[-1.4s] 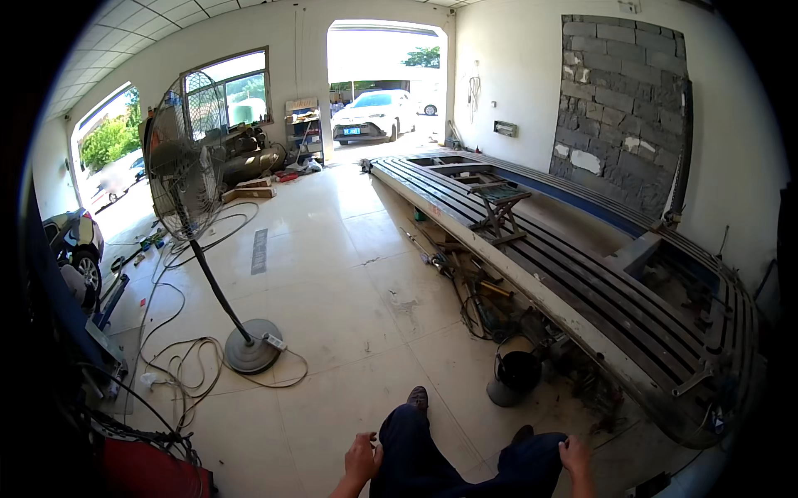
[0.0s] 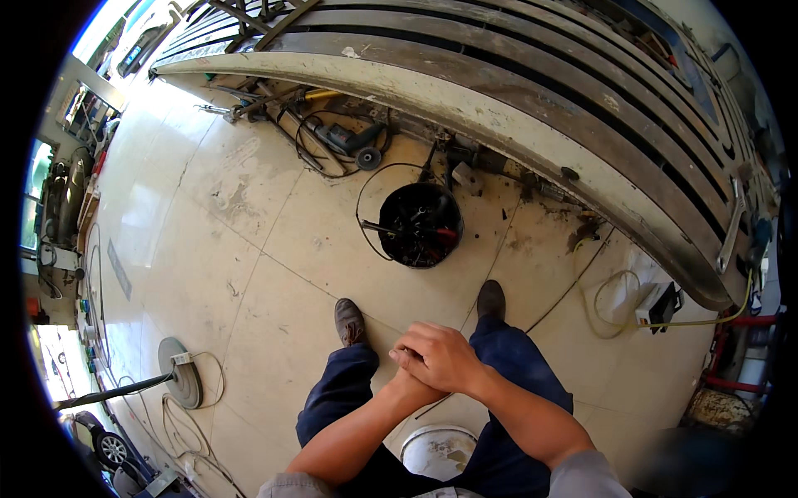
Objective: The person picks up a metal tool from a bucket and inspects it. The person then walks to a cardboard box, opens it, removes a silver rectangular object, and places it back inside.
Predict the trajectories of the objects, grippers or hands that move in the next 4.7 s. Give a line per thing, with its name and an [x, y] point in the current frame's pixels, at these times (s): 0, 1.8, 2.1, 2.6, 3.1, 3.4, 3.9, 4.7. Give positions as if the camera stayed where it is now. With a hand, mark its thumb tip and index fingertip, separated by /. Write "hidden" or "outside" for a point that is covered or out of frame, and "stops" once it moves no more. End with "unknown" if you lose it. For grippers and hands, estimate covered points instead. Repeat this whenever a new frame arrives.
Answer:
left hand: [458, 363]/[461, 347] [376, 223]/[379, 216] [478, 309]/[477, 297] [435, 365]/[422, 354] [520, 389]/[522, 369] [507, 360]/[510, 346] [329, 355]/[315, 339] [386, 275]/[396, 257]
right hand: [397, 355]/[402, 353] [400, 359]/[410, 358] [393, 366]/[399, 355] [397, 371]/[407, 362] [394, 376]/[407, 372] [393, 381]/[405, 376] [436, 340]/[445, 330] [406, 370]/[406, 364]

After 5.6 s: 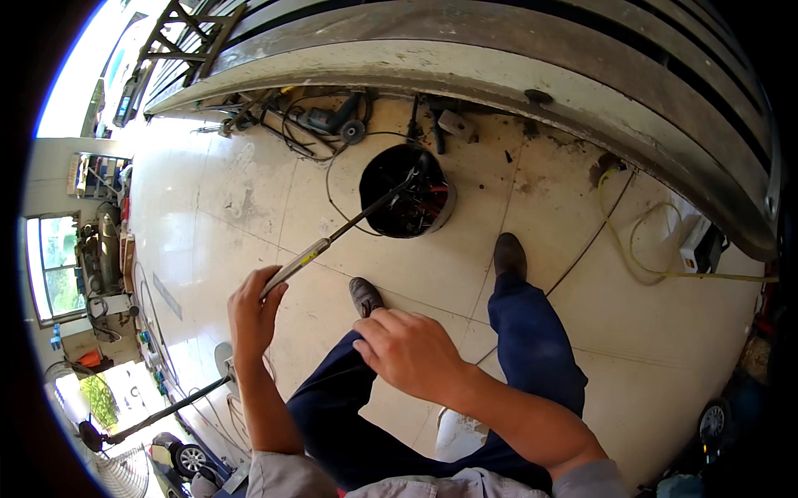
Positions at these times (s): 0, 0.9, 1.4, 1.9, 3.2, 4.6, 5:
metal pry tool with forked tip: [334, 237] [325, 250] [317, 247] [338, 242] [323, 242] [309, 274] [331, 279]
left hand: [284, 284]/[278, 272] [327, 273]/[348, 266] [319, 271]/[338, 266] [333, 290]/[352, 278] [334, 281]/[355, 265] [302, 270]/[323, 264] [329, 271]/[351, 274]
right hand: [361, 347]/[365, 330] [362, 305]/[345, 317] [358, 307]/[363, 330] [375, 297]/[370, 348] [364, 314]/[383, 308] [361, 325]/[365, 296] [349, 338]/[365, 303]

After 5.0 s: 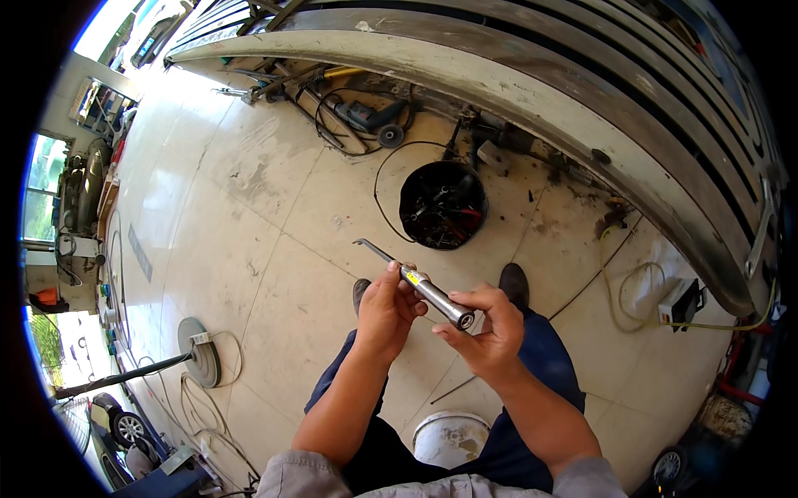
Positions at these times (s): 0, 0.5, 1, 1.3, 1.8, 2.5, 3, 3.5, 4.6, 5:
metal pry tool with forked tip: [401, 270] [420, 273] [397, 265] [373, 256] [376, 261] [385, 263] [381, 263] [366, 260] [344, 255] [344, 257]
left hand: [390, 263]/[411, 271] [404, 264]/[429, 276] [382, 261]/[406, 262] [369, 258]/[388, 251] [390, 266]/[403, 248] [387, 264]/[399, 251] [385, 265]/[395, 249] [374, 262]/[383, 250] [341, 251]/[357, 249] [342, 254]/[357, 249]
right hand: [429, 331]/[455, 297] [430, 342]/[462, 306] [470, 324]/[448, 307] [505, 283]/[472, 284] [528, 259]/[497, 259] [523, 263]/[490, 262] [520, 262]/[485, 256] [497, 268]/[470, 272] [443, 316]/[442, 281] [450, 308]/[456, 277]

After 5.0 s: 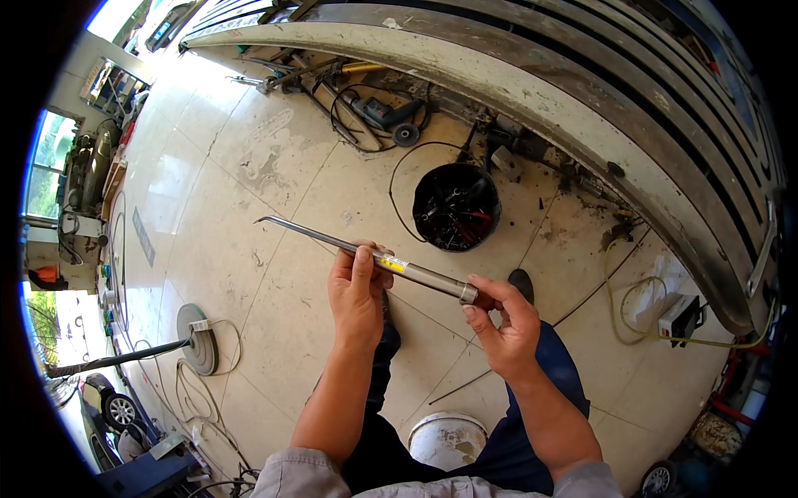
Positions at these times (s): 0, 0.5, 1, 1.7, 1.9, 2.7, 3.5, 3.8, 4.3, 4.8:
metal pry tool with forked tip: [362, 251] [372, 256] [368, 264] [368, 265] [370, 261] [376, 263] [367, 265] [374, 260] [399, 252] [371, 285]
left hand: [359, 248]/[373, 244] [383, 262]/[386, 243] [408, 278]/[405, 254] [407, 280]/[404, 256] [388, 267]/[389, 247] [389, 273]/[382, 240] [401, 281]/[393, 246] [416, 282]/[423, 265] [379, 256]/[397, 245] [286, 238]/[292, 219]
right hand: [464, 308]/[472, 278] [479, 301]/[481, 278] [486, 297]/[487, 279] [490, 292]/[485, 282] [486, 296]/[483, 277] [482, 298]/[499, 276] [494, 298]/[488, 280] [456, 313]/[458, 300] [445, 310]/[461, 321] [429, 327]/[445, 336]

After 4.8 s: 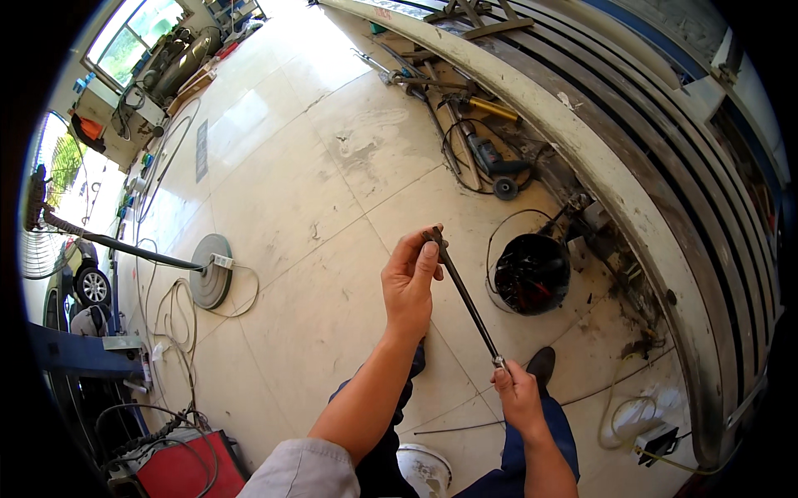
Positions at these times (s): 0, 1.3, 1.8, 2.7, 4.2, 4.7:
metal pry tool with forked tip: [475, 316] [482, 323] [488, 321] [484, 324] [528, 335] [526, 321]
left hand: [429, 243]/[435, 227] [395, 241]/[413, 246] [397, 239]/[414, 242] [401, 242]/[413, 248] [506, 289]/[502, 279] [490, 293]/[484, 280]
right hand: [499, 368]/[498, 380] [505, 368]/[519, 373] [512, 366]/[528, 373] [507, 367]/[521, 371] [536, 353]/[522, 353] [535, 339]/[523, 334]

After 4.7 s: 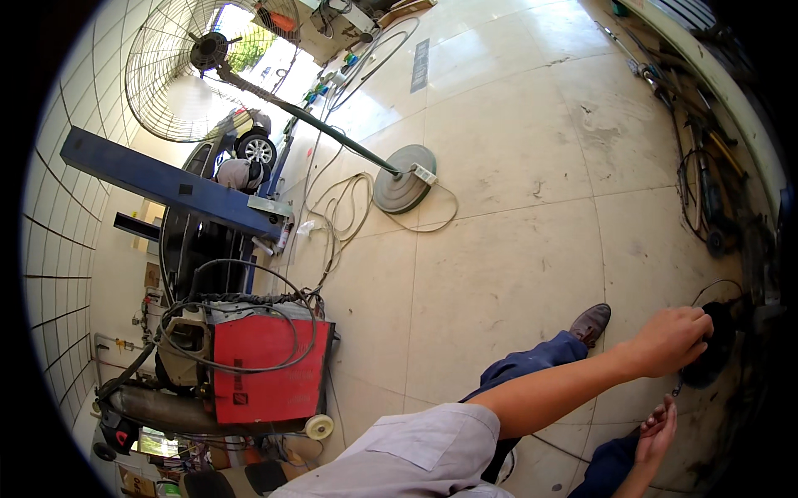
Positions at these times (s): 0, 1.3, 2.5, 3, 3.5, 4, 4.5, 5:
left hand: [698, 347]/[701, 333] [445, 435]/[448, 390] [374, 422]/[380, 414] [378, 433]/[380, 429] [355, 400]/[348, 387] [386, 380]/[383, 376] [382, 383]/[371, 369] [388, 377]/[379, 362]
right hand: [674, 406]/[669, 395] [616, 458]/[629, 450] [531, 342]/[543, 328] [532, 348]/[545, 334] [533, 358]/[547, 344] [548, 359]/[561, 348] [525, 361]/[542, 349] [523, 360]/[537, 350]

